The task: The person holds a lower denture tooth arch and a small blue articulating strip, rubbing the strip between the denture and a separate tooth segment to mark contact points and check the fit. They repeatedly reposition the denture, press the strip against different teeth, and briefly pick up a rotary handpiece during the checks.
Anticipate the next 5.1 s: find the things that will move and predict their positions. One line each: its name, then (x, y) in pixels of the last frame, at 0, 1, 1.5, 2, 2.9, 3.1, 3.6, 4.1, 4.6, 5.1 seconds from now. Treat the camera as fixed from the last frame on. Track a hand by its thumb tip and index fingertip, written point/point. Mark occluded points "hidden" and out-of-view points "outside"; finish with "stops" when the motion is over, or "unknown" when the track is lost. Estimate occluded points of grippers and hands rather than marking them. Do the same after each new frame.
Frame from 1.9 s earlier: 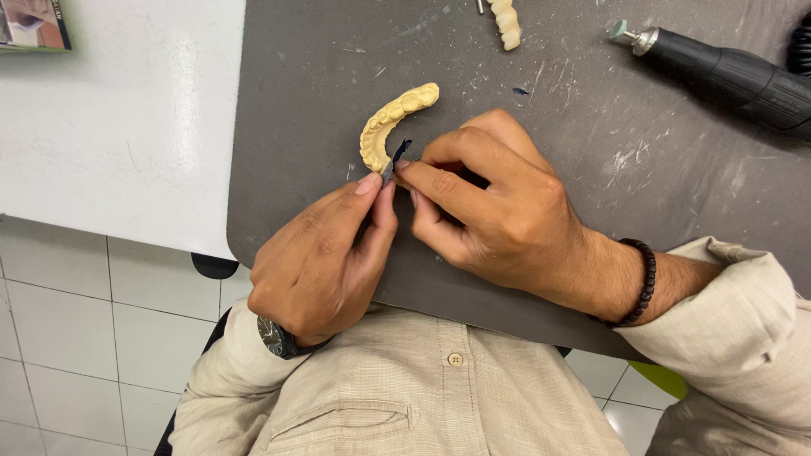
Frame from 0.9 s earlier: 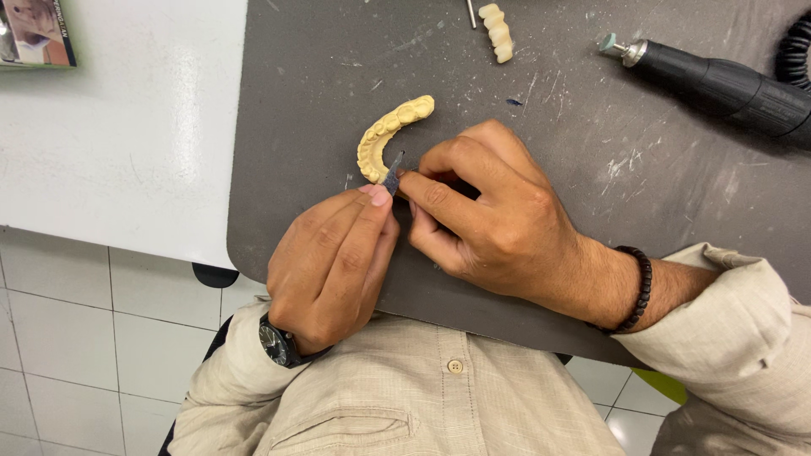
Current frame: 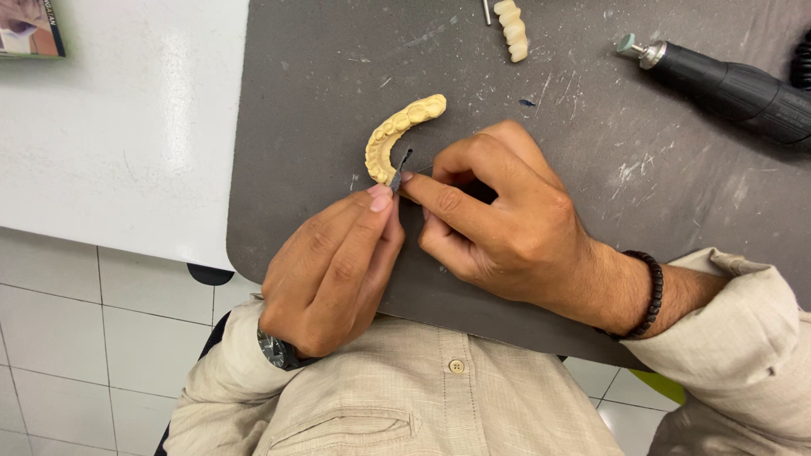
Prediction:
yellow dental arch model: (383, 138) (387, 136) (380, 129) (369, 127) (386, 120) (396, 80) (392, 83) (393, 88) (394, 95) (396, 97)
dark blue articulating paper: (399, 171) (408, 174) (399, 170) (390, 169) (430, 154) (412, 114) (413, 126) (416, 129) (412, 143) (409, 135)
left hand: (394, 209)/(382, 193) (391, 210)/(386, 188) (393, 198)/(374, 173) (381, 198)/(364, 174) (396, 141)/(423, 111) (390, 140)/(426, 111) (392, 136)/(404, 121) (392, 144)/(409, 126) (394, 145)/(412, 120) (395, 146)/(418, 118)
right hand: (429, 199)/(409, 184) (424, 188)/(423, 175) (404, 197)/(407, 179) (400, 202)/(393, 178) (434, 165)/(438, 146) (431, 159)/(436, 133) (432, 155)/(431, 127) (432, 155)/(434, 128) (429, 154)/(438, 124) (436, 152)/(436, 132)

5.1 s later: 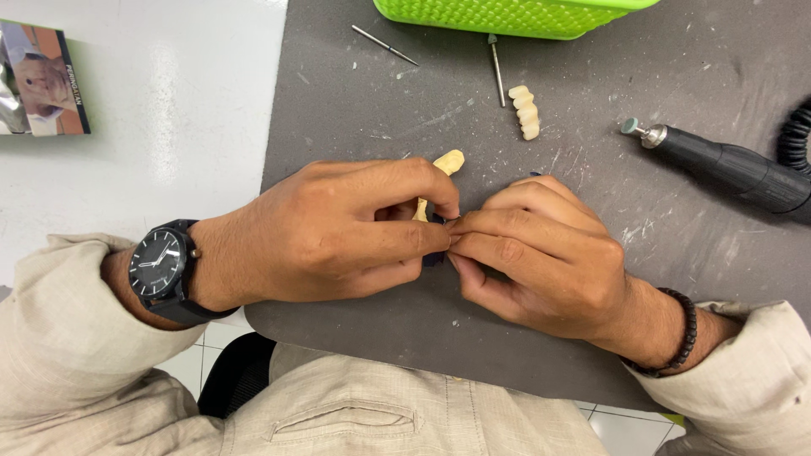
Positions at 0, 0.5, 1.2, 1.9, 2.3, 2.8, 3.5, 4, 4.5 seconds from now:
yellow dental arch model: (422, 206) (438, 174) (443, 169) (440, 180) (447, 180) (461, 181) stops
dark blue articulating paper: (435, 241) (437, 223) (442, 243) (448, 242) hidden hidden hidden hidden hidden
left hand: (422, 251)/(446, 236) (435, 249)/(434, 238) (417, 238)/(452, 222) (421, 263)/(436, 243) (426, 254)/(443, 243) (438, 259)/(456, 246) (447, 257)/(472, 248) (447, 259)/(474, 250) (453, 256)/(478, 244)
right hand: (455, 247)/(460, 239) (471, 242)/(475, 234) (476, 254)/(463, 238) (479, 238)/(474, 229) (476, 244)/(481, 237) (483, 243)/(504, 242) (485, 239)/(504, 231) stops

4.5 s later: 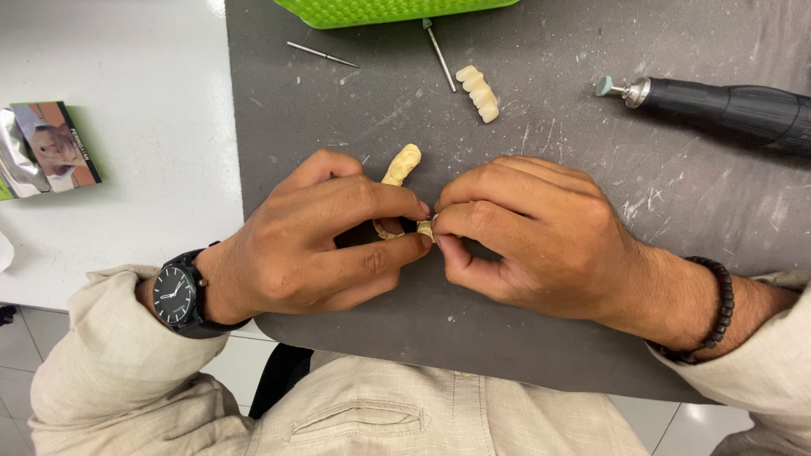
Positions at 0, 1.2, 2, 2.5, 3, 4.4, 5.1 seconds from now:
yellow dental arch model: (394, 176) (388, 173) (383, 167) (351, 200) (380, 227) (368, 166) (362, 157)
dark blue articulating paper: hidden hidden hidden (389, 190) (403, 183) (419, 200) (401, 182)
left hand: (408, 256)/(421, 243) (408, 255)/(419, 239) (397, 247)/(404, 233) (365, 255)/(389, 220) (378, 252)/(352, 216) (363, 248)/(364, 228) (375, 240)/(355, 214)
right hand: (440, 233)/(450, 225) (429, 242)/(425, 231) (415, 254)/(412, 233) (422, 238)/(420, 217) (419, 233)/(417, 194) (433, 226)/(429, 214) (427, 224)/(421, 172)

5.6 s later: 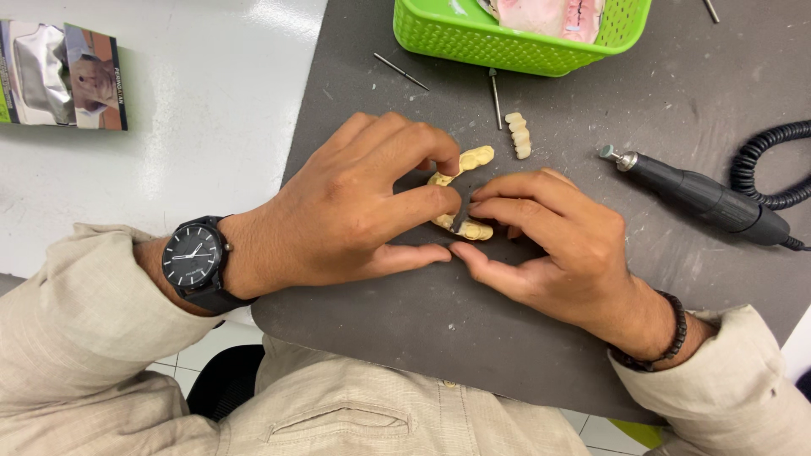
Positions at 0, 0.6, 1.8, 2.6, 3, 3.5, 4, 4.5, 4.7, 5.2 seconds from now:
yellow dental arch model: (440, 182) (454, 168) (454, 165) (446, 175) (447, 172) (443, 185) (427, 202) stops
dark blue articulating paper: (460, 213) (461, 216) (458, 212) (461, 215) (464, 217) (479, 193) (439, 169) (421, 81) stops
small ivory tooth crown: hidden hidden hidden hidden hidden (480, 221) (482, 217) (498, 262) (485, 285) (454, 269)
left hand: (437, 258)/(442, 212) (440, 242)/(427, 220) (437, 239)/(429, 222) (432, 243)/(423, 234) (432, 241)/(426, 232) (450, 240)/(445, 205) (422, 172)/(457, 135) (474, 293)/(506, 249) (466, 295)/(490, 270) (447, 278)/(457, 255)
right hand: (463, 239)/(479, 205) (465, 235)/(472, 220) (460, 237)/(470, 218) (461, 236)/(474, 221) (462, 233)/(474, 221) (478, 223)/(490, 199) (486, 222)/(482, 198) (509, 254)/(490, 248) (491, 268)/(477, 263) (656, 208)/(683, 159)

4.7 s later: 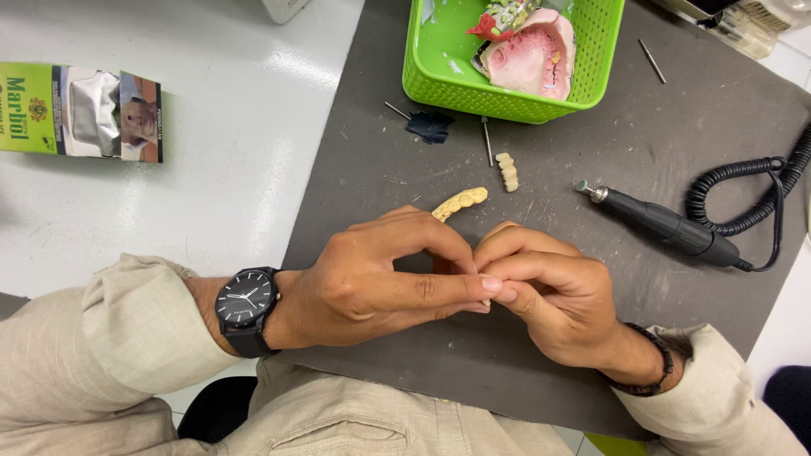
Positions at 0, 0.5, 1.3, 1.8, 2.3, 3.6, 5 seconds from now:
small ivory tooth crown: (487, 301) (462, 286) (480, 357) stops
black rotary handpiece: (661, 224) (655, 231) (581, 324) (570, 319) (567, 319) stops
left hand: (471, 310)/(493, 285) (455, 295)/(466, 274) (466, 373)/(488, 346) (455, 373)/(483, 346) (454, 376)/(480, 351) stops
right hand: (490, 288)/(477, 284) (623, 238)/(641, 199) (465, 370)/(537, 342) (444, 377)/(540, 355) (445, 378)/(539, 356) stops

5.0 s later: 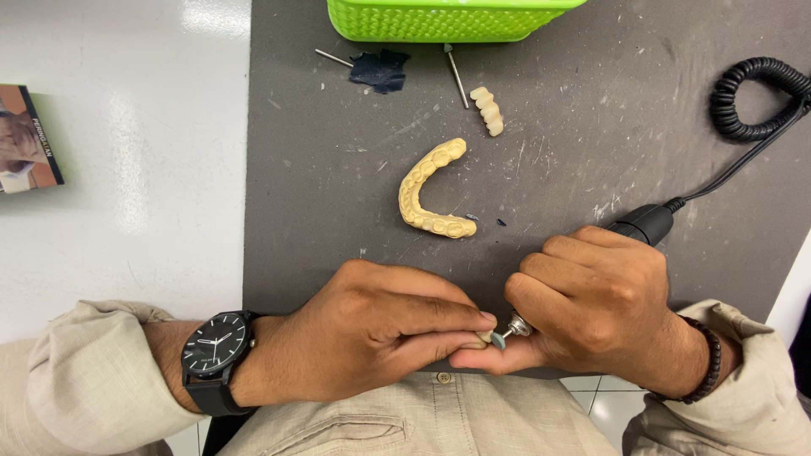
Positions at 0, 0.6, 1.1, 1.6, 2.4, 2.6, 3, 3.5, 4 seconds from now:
yellow dental arch model: (409, 194) (409, 194) (409, 194) (409, 194) (409, 194) (409, 194) (413, 189) (427, 216) (427, 220)
small ivory tooth crown: (485, 336) (484, 334) (447, 299) (480, 252) (520, 292) (533, 261) (516, 235) (490, 246) (478, 254)
black rotary handpiece: (583, 270) (583, 269) (659, 130) (684, 136) stops
left hand: (464, 357)/(487, 327) (463, 359)/(486, 326) (441, 309)/(459, 284) (460, 267)/(483, 235) (482, 316)/(478, 289) (436, 253)/(426, 234) (428, 272)/(445, 213) (431, 279)/(438, 246) (431, 281)/(441, 250)
right hand: (451, 367)/(555, 322) (450, 365)/(555, 320) (614, 124)/(634, 98) (515, 261)/(545, 223) (520, 290)/(547, 283) (527, 258)/(555, 251) (508, 240)/(532, 224) (487, 257)/(491, 231) (475, 268)/(473, 239)

